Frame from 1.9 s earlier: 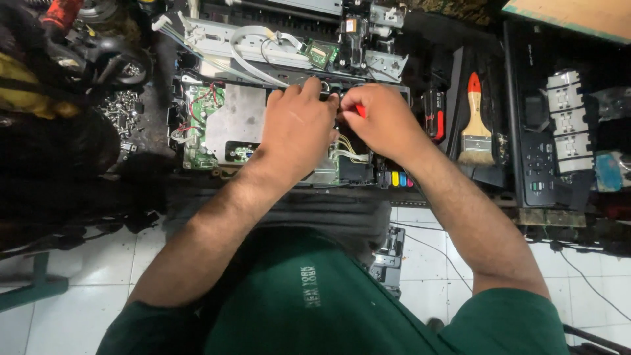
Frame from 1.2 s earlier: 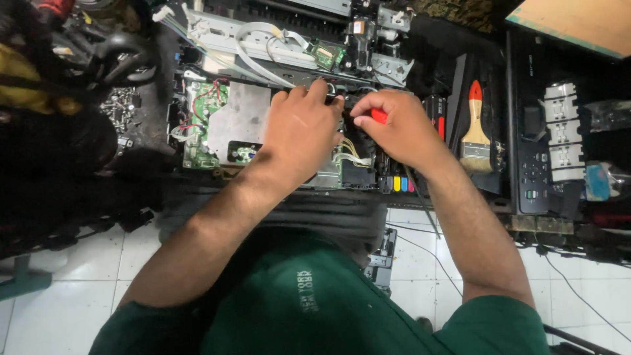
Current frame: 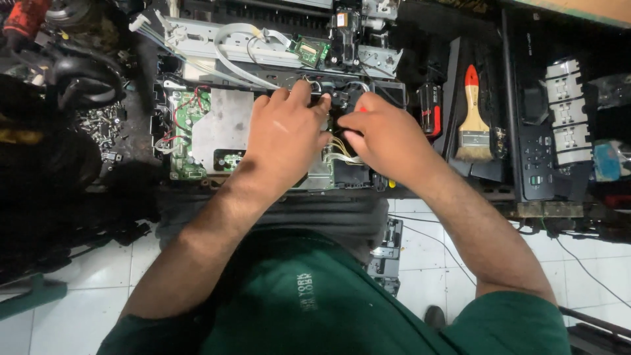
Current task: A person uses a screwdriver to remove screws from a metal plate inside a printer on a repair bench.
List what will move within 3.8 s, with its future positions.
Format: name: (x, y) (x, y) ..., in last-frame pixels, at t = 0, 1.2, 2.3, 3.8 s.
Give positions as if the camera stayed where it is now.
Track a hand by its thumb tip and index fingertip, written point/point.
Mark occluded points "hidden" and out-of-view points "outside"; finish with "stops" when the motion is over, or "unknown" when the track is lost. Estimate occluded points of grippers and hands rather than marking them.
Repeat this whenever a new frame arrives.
red-handled screwdriver: (362, 110) (356, 110) (361, 121) (411, 67)
right hand: (348, 135)/(341, 130) (338, 116)/(340, 123) (339, 125)/(332, 118) outside

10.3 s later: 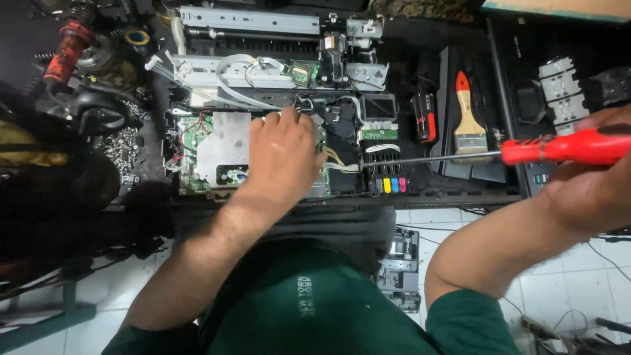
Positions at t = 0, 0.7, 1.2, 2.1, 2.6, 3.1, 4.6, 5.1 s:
red-handled screwdriver: (523, 152) (539, 168) (494, 200) (386, 200) (422, 191) (420, 188) (366, 224) (364, 215)
left hand: (327, 156)/(304, 138) (318, 135)/(306, 120) (198, 163)/(195, 150) (255, 152)/(247, 128) (329, 96)/(334, 99) (325, 97)/(332, 99) (344, 204)/(346, 214) (342, 202)/(345, 211)
right hand: outside/(606, 135) outside/(614, 164) (500, 167)/(511, 150) (359, 200)/(354, 174) (395, 185)/(390, 168) (393, 182)/(388, 167) (343, 205)/(343, 204) (340, 203)/(340, 201)

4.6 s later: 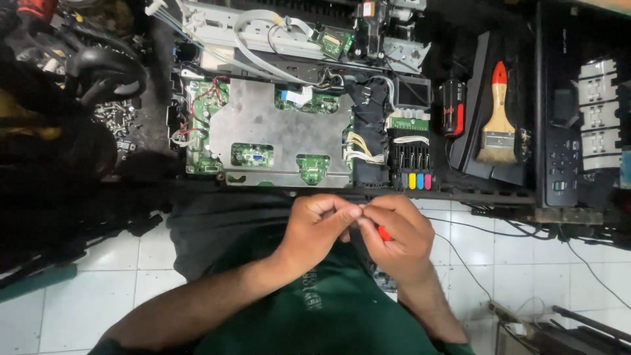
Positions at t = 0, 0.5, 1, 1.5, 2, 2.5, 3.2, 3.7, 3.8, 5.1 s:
red-handled screwdriver: (385, 234) (382, 221) (372, 204) (369, 208) (371, 200) (435, 223) (476, 190) (462, 187) (458, 187) (442, 174)
small silver screw: (360, 207) (358, 204) (352, 175) (349, 176) (347, 176) (346, 181) (345, 195) stops
left hand: (360, 207)/(360, 216) (355, 202)/(357, 211) (338, 198)/(347, 195) (339, 189)/(348, 198) (338, 189)/(346, 200) (325, 179)/(339, 204) (324, 182)/(347, 188) (324, 180)/(350, 195) (324, 181)/(350, 190) (324, 182)/(349, 189)
right hand: (361, 209)/(362, 210) (356, 206)/(357, 204) (354, 181)/(353, 179) (352, 185)/(348, 181) (351, 185)/(347, 182) (407, 200)/(410, 187) outside/(572, 178) (624, 164)/(578, 150) (617, 165)/(588, 147) (481, 157)/(518, 120)

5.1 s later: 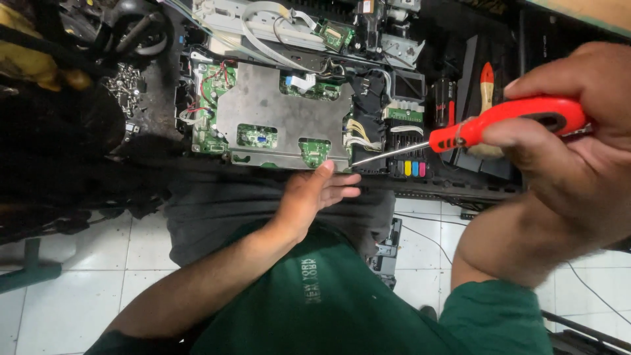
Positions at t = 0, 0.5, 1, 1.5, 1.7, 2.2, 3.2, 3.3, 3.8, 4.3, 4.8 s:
red-handled screwdriver: (448, 139) (443, 141) (441, 141) (441, 136) (435, 138) (438, 139) (433, 151) (433, 150) (454, 156) (575, 150) (518, 132)
left hand: (329, 163)/(352, 173) (330, 163)/(354, 180) (329, 163)/(355, 178) (329, 162)/(351, 176) (328, 161)/(350, 179) (328, 161)/(347, 181) (329, 163)/(349, 187) (328, 163)/(349, 187) (329, 162)/(351, 187) (340, 74)/(351, 83) (354, 72)/(350, 74)
right hand: (484, 117)/(516, 86) (523, 150)/(481, 61) (470, 146)/(487, 68) (455, 146)/(481, 63) (475, 147)/(474, 82) (470, 162)/(477, 79) (425, 178)/(466, 128) (427, 175)/(466, 128) (467, 170)/(466, 168) outside (548, 104)/(553, 103)

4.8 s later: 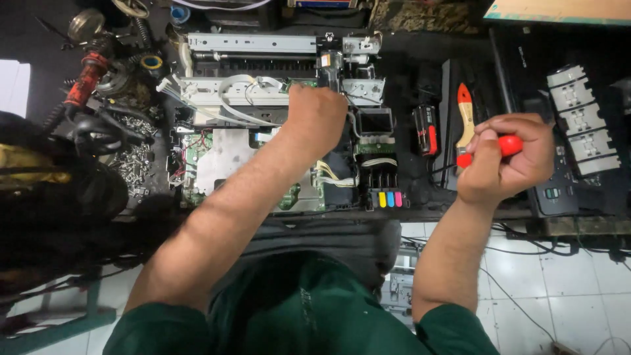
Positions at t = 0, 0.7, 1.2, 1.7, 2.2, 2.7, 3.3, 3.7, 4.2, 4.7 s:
red-handled screwdriver: (467, 160) (469, 161) (466, 162) (429, 233) (302, 232) (308, 228) (300, 229) (316, 235) (433, 231) (439, 233)
opened printer chassis with metal plate: (276, 120) (276, 120) (276, 120) (276, 120) (276, 120) (275, 128) (264, 124) stops
small silver screw: hidden hidden hidden hidden hidden hidden (181, 250) (174, 238) (169, 206) (204, 186)
left hand: (326, 118)/(323, 121) (326, 99)/(322, 110) (184, 93)/(195, 87) (162, 135)/(170, 126) (152, 249)/(178, 273) (205, 251)/(213, 255) (174, 253)/(191, 245) (175, 240)/(179, 236) (159, 213)/(177, 209) (208, 187)/(204, 187)
right hand: (490, 129)/(493, 128) (491, 136)/(501, 134) (494, 133)/(491, 133) (408, 223)/(402, 216) (284, 229)/(282, 221) (289, 222)/(285, 217) (284, 218)/(278, 221) (294, 228)/(292, 215) (489, 217)/(495, 222) (507, 274)/(484, 250)

